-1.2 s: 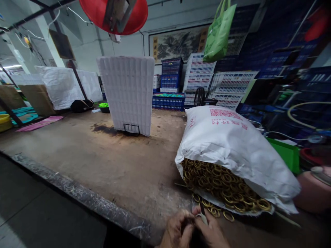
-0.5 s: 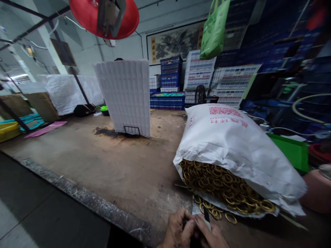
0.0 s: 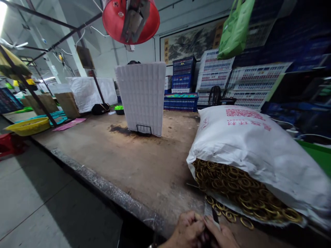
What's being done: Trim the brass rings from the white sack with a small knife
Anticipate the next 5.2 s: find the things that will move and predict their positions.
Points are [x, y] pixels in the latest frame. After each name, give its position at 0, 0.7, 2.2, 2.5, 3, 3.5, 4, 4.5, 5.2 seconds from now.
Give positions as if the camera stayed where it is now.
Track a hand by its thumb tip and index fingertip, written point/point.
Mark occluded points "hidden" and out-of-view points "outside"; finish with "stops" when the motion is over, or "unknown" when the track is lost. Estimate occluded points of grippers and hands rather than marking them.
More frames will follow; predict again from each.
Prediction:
small knife: [216, 219] [207, 241] [232, 226] [210, 226] [209, 217] [200, 227] [254, 227] [252, 227] [235, 231]
bunch of brass rings: hidden hidden [192, 242] hidden hidden hidden [191, 238] [189, 232] [184, 231]
brass ring: hidden hidden [221, 221] [196, 217] [197, 220] [196, 217] hidden hidden hidden
left hand: [206, 219]/[204, 227] [209, 238]/[202, 245] [202, 227]/[200, 225] [195, 214]/[195, 219] [198, 219]/[194, 228] [197, 216]/[193, 226] [198, 220]/[200, 231] [195, 217]/[195, 222] [193, 212]/[193, 219]
right hand: [201, 215]/[204, 230] outside/[203, 244] [226, 220]/[223, 220] [201, 217]/[202, 224] [200, 214]/[200, 222] [209, 237]/[199, 226] [251, 227]/[250, 222] [255, 232]/[251, 226] [234, 231]/[230, 224]

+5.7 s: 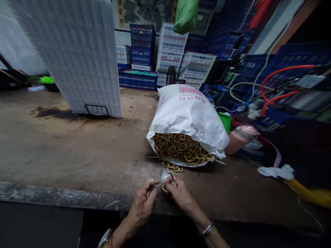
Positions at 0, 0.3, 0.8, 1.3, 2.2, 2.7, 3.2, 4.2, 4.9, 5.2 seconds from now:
small knife: [173, 181] [165, 181] [165, 183] [163, 180] [157, 193] [170, 174] [169, 174] [160, 182] [156, 190] [157, 189]
bunch of brass rings: [148, 195] [145, 198] [144, 197] hidden hidden [142, 207] [139, 201] [140, 193] stops
brass ring: [165, 187] [156, 191] [156, 189] [153, 187] [151, 188] hidden hidden hidden hidden hidden
left hand: [158, 190]/[160, 185] [156, 191]/[161, 189] [156, 191]/[155, 197] [152, 188]/[151, 195] [151, 187]/[149, 195] [148, 187]/[153, 197] [145, 185]/[146, 189] [152, 186]/[151, 192] [152, 184]/[149, 193] [152, 191]/[150, 200]
right hand: [166, 183]/[167, 187] [155, 188]/[158, 188] [157, 184]/[158, 193] [155, 181]/[155, 190] [162, 198]/[153, 193] [172, 179]/[169, 173] [174, 177]/[169, 174] [153, 180]/[155, 187] [161, 195]/[152, 191] [163, 194]/[156, 189]

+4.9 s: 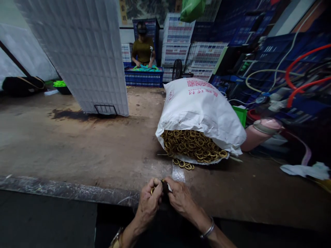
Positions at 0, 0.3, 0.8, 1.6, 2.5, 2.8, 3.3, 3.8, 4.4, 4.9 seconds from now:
small knife: [167, 187] [168, 187] [182, 165] [179, 171] [173, 178] [174, 175] [166, 188] [194, 168] [182, 169] [182, 171]
bunch of brass rings: [153, 191] [152, 193] [154, 204] [153, 200] [154, 191] [151, 191] [150, 191] [155, 204] [157, 200] [153, 197]
brass ring: hidden hidden hidden hidden hidden hidden hidden hidden [178, 172] [171, 173]
left hand: [163, 182]/[161, 191] [164, 189]/[161, 198] [160, 183]/[163, 186] [159, 180]/[158, 185] [166, 185]/[165, 192] [163, 183]/[162, 193] [162, 183]/[160, 191] [160, 185]/[162, 196] [162, 187]/[163, 185] [158, 182]/[157, 183]
right hand: [172, 193]/[163, 189] [174, 192]/[167, 187] [185, 169]/[182, 164] [179, 173]/[178, 172] [164, 178]/[167, 185] [166, 177]/[167, 185] [172, 193]/[164, 190] [193, 172]/[190, 168] [185, 172]/[182, 169] [174, 169]/[175, 172]

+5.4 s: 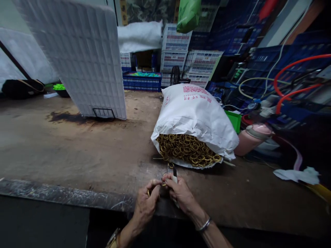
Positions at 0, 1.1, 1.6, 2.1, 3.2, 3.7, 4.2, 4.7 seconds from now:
small knife: [175, 176] [172, 190] [168, 192] [169, 194] [194, 177] [194, 173] [195, 174] [174, 184]
bunch of brass rings: [149, 193] [164, 201] [165, 201] [158, 196] hidden hidden hidden hidden
brass ring: hidden hidden hidden hidden [189, 180] [189, 180] [189, 180] [164, 196]
brass ring: hidden hidden hidden hidden hidden [192, 175] [191, 173] [189, 180]
left hand: [161, 185]/[163, 184] [168, 186]/[165, 193] [167, 186]/[164, 193] [168, 189]/[164, 196] unknown
right hand: [165, 179]/[164, 180] [172, 190]/[166, 190] [175, 196]/[167, 192] [176, 200]/[166, 195] [194, 179]/[189, 173] [194, 175]/[193, 171] [192, 173]/[191, 172] [162, 191]/[163, 192]

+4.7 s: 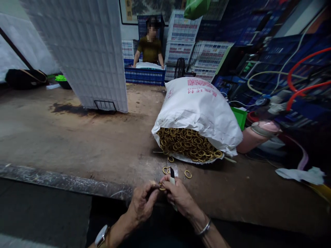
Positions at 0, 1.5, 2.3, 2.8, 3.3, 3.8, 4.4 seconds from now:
small knife: [172, 176] [160, 191] [169, 170] [168, 169] [172, 174] [169, 176] [162, 186]
brass ring: [162, 187] [157, 184] [152, 192] [149, 195] hidden hidden hidden
brass ring: [165, 170] [165, 170] [165, 170] [165, 172] [163, 183] [161, 180] [160, 179]
left hand: [158, 191]/[163, 188] [157, 186]/[156, 192] [151, 186]/[153, 188] [155, 183]/[156, 185] [162, 184]/[166, 182] [162, 182]/[161, 192] [160, 180]/[158, 187]
right hand: [161, 182]/[162, 183] [168, 197]/[159, 192] [170, 171]/[169, 168] [172, 172]/[169, 169] [164, 179]/[165, 180] [161, 177]/[164, 184] [168, 190]/[161, 188]

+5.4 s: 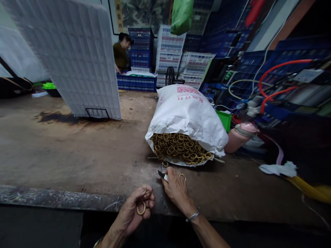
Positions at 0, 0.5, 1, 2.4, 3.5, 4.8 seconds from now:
small knife: [163, 176] [159, 188] [161, 180] [156, 195] [188, 169] [164, 179]
brass ring: [157, 186] [152, 193] [151, 188] [149, 189] [150, 202] hidden
brass ring: hidden hidden hidden [183, 172] [183, 172] [155, 187]
left hand: [146, 189]/[149, 191] [152, 187]/[152, 191] [153, 188]/[153, 195] [150, 191]/[147, 199] [153, 189]/[152, 193] [154, 188]/[153, 193]
right hand: [166, 178]/[165, 174] [154, 186]/[153, 189] [152, 182]/[153, 191] [162, 200]/[153, 195] [186, 171]/[185, 171] [156, 180]/[156, 188]

